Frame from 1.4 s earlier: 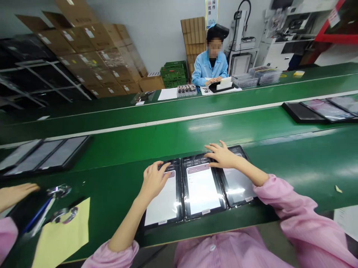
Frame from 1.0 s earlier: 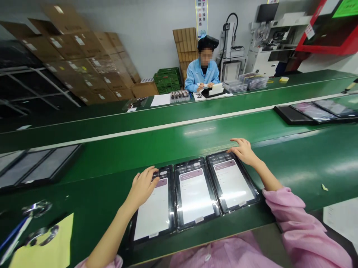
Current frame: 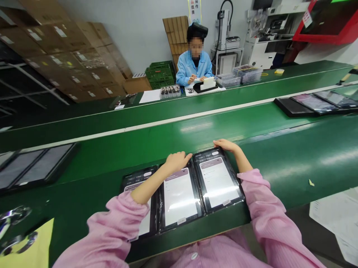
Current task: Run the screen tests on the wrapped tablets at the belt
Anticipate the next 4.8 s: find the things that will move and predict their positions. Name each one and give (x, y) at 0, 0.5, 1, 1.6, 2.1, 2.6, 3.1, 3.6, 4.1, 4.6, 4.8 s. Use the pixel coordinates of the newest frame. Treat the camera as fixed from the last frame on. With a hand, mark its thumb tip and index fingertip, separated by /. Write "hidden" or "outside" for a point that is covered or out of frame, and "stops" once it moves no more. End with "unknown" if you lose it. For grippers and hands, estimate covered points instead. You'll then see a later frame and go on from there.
left hand: (191, 154)/(185, 159) (191, 150)/(188, 159) (187, 154)/(188, 152) (151, 165)/(153, 165) (111, 204)/(115, 190) (131, 204)/(131, 186) (142, 215)/(142, 194) (112, 231)/(112, 212) (140, 186)/(145, 177) (155, 176)/(158, 169) (156, 179)/(157, 169)
right hand: (209, 140)/(215, 149) (208, 142)/(215, 149) (208, 138)/(213, 148) (220, 144)/(224, 145) (208, 198)/(205, 185) (186, 195)/(186, 174) (192, 196)/(192, 179) (216, 180)/(218, 169) (239, 154)/(230, 151) (231, 161)/(227, 158) (227, 163)/(226, 158)

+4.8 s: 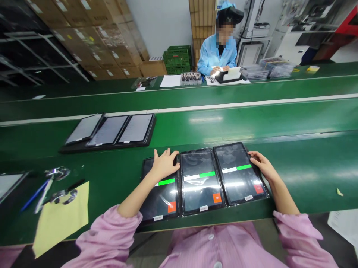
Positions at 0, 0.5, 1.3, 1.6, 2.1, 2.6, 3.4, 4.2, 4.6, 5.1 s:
left hand: (177, 163)/(177, 154) (177, 162)/(176, 154) (211, 165)/(217, 148) (207, 166)/(212, 160) (208, 166)/(212, 159) (168, 170)/(168, 155) (146, 198)/(144, 185) (134, 207)/(138, 190) (130, 203)/(137, 189) (163, 172)/(168, 166)
right hand: (249, 158)/(247, 154) (249, 157)/(246, 152) (248, 155)/(245, 150) (247, 155)/(244, 150) (248, 155)/(245, 150) (248, 156)/(247, 149) (251, 168)/(253, 155) (227, 194)/(222, 180) (187, 223)/(184, 208) (225, 206)/(224, 205)

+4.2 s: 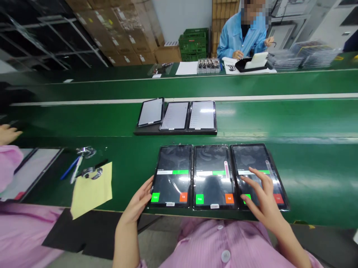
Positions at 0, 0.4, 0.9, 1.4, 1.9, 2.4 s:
left hand: (151, 191)/(154, 175) (148, 187)/(152, 174) (179, 161)/(182, 156) (189, 147)/(191, 148) (187, 149)/(189, 147) (218, 154)/(222, 147)
right hand: (244, 192)/(240, 177) (200, 213)/(197, 198) (242, 204)/(239, 202) (275, 155)/(271, 150) (269, 153)/(266, 149) (255, 194)/(248, 198)

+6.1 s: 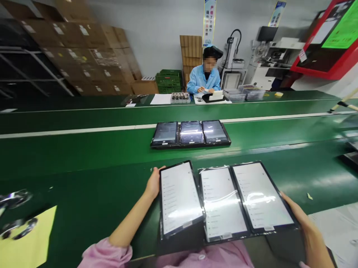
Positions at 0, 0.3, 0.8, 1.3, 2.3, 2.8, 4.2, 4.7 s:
black tray of three wrapped tablets: (222, 204) (179, 202) (179, 203) (179, 203) (188, 199) (192, 200) stops
left hand: (156, 165)/(166, 166) (110, 168)/(132, 171) (95, 177)/(119, 185) (79, 220)/(109, 205) (118, 207)/(128, 188) (128, 215)/(117, 190) (141, 217)/(141, 196) (164, 184)/(166, 168)
right hand: (276, 191)/(272, 196) (230, 179)/(237, 192) (255, 184)/(251, 192) (217, 200)/(215, 195) (206, 210)/(205, 197) (226, 202)/(223, 184) (236, 189)/(235, 182) (196, 182)/(195, 170)

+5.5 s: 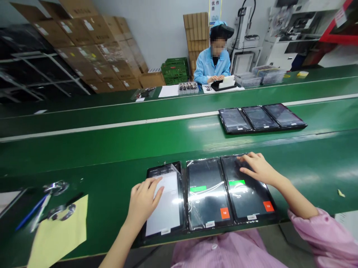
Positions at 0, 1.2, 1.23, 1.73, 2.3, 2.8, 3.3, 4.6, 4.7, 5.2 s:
left hand: (161, 187)/(162, 180) (165, 169)/(173, 163) (165, 168)/(173, 162) (181, 158)/(182, 157) (222, 154)/(217, 159) (217, 154)/(218, 153) (181, 153)/(178, 160) (157, 175)/(160, 170) (151, 182)/(154, 177) (160, 184)/(163, 177)
right hand: (239, 167)/(238, 164) (220, 172)/(218, 168) (224, 168)/(222, 166) (248, 152)/(243, 157) (250, 140)/(242, 149) (249, 138)/(241, 153) (247, 141)/(242, 152) (213, 178)/(210, 163) (225, 171)/(224, 157) (251, 169)/(251, 160)

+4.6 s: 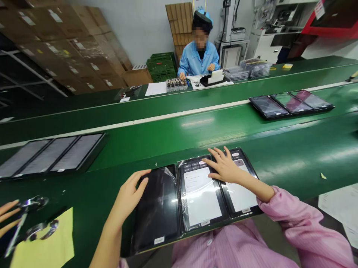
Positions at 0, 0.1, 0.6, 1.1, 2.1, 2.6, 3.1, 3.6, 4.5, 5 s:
left hand: (147, 178)/(151, 172) (141, 187)/(145, 180) (151, 187)/(155, 180) (160, 238)/(151, 233) (136, 221)/(142, 206) (142, 216)/(147, 199) (164, 213)/(167, 200) (160, 206)/(164, 194) (177, 183)/(178, 174) (174, 176)/(178, 178)
right hand: (207, 175)/(203, 160) (218, 167)/(217, 154) (243, 163)/(243, 154) (254, 172)/(259, 160) (238, 177)/(239, 162) (220, 222)/(217, 195) (218, 190)/(216, 174) (219, 196)/(217, 180) (248, 161)/(247, 159) (249, 162)/(249, 161)

